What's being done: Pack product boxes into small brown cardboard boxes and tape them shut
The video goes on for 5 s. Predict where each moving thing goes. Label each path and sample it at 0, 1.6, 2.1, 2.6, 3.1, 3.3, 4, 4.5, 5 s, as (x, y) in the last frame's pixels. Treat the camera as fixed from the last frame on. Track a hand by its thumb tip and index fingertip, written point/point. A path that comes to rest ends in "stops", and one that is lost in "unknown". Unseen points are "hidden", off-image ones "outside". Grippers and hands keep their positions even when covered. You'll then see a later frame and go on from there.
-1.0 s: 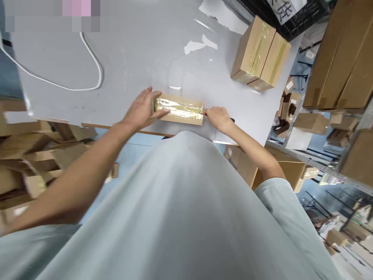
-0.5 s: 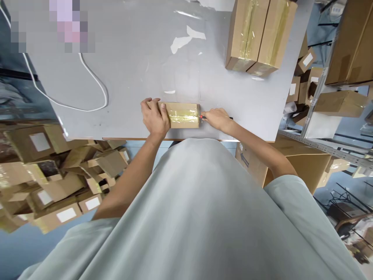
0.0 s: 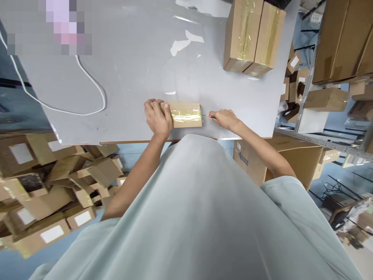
red and black utility knife: (220, 117) (170, 125) (168, 125) (165, 126) (168, 140) (166, 142) (198, 124) (198, 128) (199, 128)
left hand: (171, 106)/(167, 101) (163, 108)/(162, 106) (163, 108)/(163, 106) (162, 106)/(165, 106) (161, 108)/(164, 109) (159, 107)/(162, 107) (190, 131)/(192, 120) (192, 132)/(194, 121) (191, 133)/(195, 122)
right hand: (211, 118)/(210, 119) (157, 129)/(167, 113) (159, 128)/(164, 113) (161, 128)/(167, 120) (165, 142)/(168, 134) (165, 144)/(171, 134) (193, 124)/(202, 115) (194, 126)/(202, 119) (197, 132)/(200, 127)

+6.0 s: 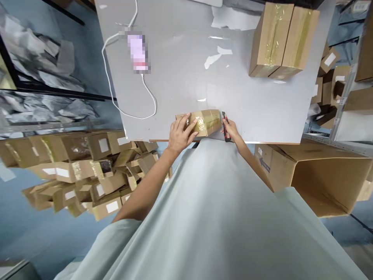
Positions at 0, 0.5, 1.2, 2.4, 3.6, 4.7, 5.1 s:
small brown cardboard box: (200, 123) (209, 120) (209, 116) (212, 119) stops
red and black utility knife: (226, 127) (234, 129) (212, 124) (249, 120) (230, 116) (206, 133) (203, 132)
left hand: (198, 132)/(197, 121) (204, 127)/(194, 115) (198, 127)/(192, 108) (199, 127)/(196, 111) (206, 122)/(207, 114) (201, 115)/(203, 114) (200, 113)/(203, 113)
right hand: (221, 117)/(221, 122) (230, 121)/(229, 128) (202, 124)/(206, 122) (241, 119)/(239, 120) (223, 117)/(226, 121) (202, 134)/(205, 128) (199, 134)/(204, 131)

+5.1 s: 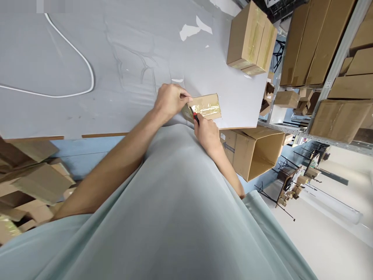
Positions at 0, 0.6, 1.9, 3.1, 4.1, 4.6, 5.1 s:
small brown cardboard box: (203, 107) (202, 109) (206, 107) (191, 111) (191, 104) stops
red and black utility knife: (197, 120) (203, 131) (231, 112) (228, 118) (211, 110) (192, 108) (223, 110)
left hand: (190, 98)/(191, 99) (189, 99)/(190, 100) (214, 120)/(216, 109) (195, 126)/(196, 114) (176, 113)/(172, 95) stops
right hand: (196, 121)/(196, 118) (202, 134)/(198, 130) (218, 114)/(218, 107) (223, 114)/(219, 114) (206, 109)/(202, 105) (188, 109)/(185, 106) (213, 109)/(209, 109)

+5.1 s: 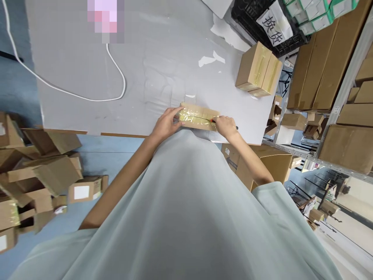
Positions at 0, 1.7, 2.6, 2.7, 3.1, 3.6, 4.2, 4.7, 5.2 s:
small brown cardboard box: (198, 117) (190, 120) (190, 118) (189, 118) (191, 117) (190, 118) (195, 116) (197, 119) (198, 119)
crumpled clear plastic wrap: hidden (197, 119) (197, 119) (195, 118) (205, 120) (202, 121) (202, 127) (161, 109) (166, 105)
left hand: (184, 123)/(184, 108) (185, 129)/(184, 117) (182, 125)/(177, 123) (186, 126)/(185, 116) (194, 118)/(197, 117) (189, 121)/(195, 113) (191, 127)/(199, 120) (156, 110)/(149, 107) (188, 117)/(188, 108)
right hand: (217, 123)/(214, 123) (216, 108)/(217, 103) (209, 122)/(206, 118) (206, 120)/(203, 119) (220, 123)/(214, 117) (214, 122)/(209, 114) (208, 125)/(202, 116) (207, 122)/(200, 116) (209, 125)/(203, 118)

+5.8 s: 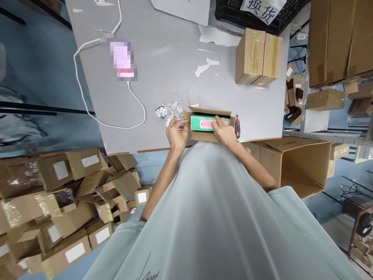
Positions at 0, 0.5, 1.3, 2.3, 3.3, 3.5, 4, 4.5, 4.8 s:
small brown cardboard box: (209, 125) (195, 122) (204, 119) stops
green and pink product box: (209, 123) (212, 114) (217, 11) outside (247, 59) (249, 80) (214, 179) (198, 245) (211, 237)
left hand: (184, 125)/(187, 121) (183, 123)/(183, 117) (220, 74)/(188, 61) (125, 79)/(103, 48) (241, 125)/(198, 83) (248, 140)/(209, 102) (217, 226)/(178, 185) (209, 272)/(174, 232) (199, 278)/(190, 226)
right hand: (218, 128)/(212, 125) (217, 129)/(223, 125) (228, 38)/outside (82, 13)/outside (254, 108)/(290, 46) (243, 123)/(291, 63) (201, 240)/(255, 183) outside/(228, 275) outside/(241, 237)

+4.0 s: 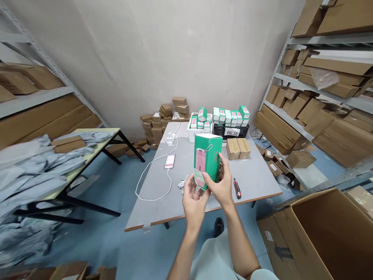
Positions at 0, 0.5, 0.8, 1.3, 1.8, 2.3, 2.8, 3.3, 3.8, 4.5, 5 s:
green and pink product box: (207, 161) (201, 193) (207, 191) (219, 151) (232, 141) (224, 135) (211, 128) (213, 130) (213, 128) (199, 146) (219, 137)
left hand: (210, 184)/(196, 174) (208, 227)/(189, 207) (202, 221)/(198, 204) (223, 170)/(210, 163) (230, 153)/(225, 152) (222, 147)/(215, 146) (211, 143)/(202, 142) (205, 140)/(205, 142) (211, 144)/(201, 140) (194, 135)/(198, 133) (201, 139)/(204, 141)
right hand: (202, 173)/(217, 153) (194, 212)/(211, 182) (208, 203)/(219, 179) (225, 157)/(229, 147) (236, 141)/(236, 135) (227, 134)/(229, 128) (210, 130)/(219, 124) (213, 129)/(219, 123) (212, 124)/(225, 117) (196, 162)/(200, 159) (231, 134)/(231, 138)

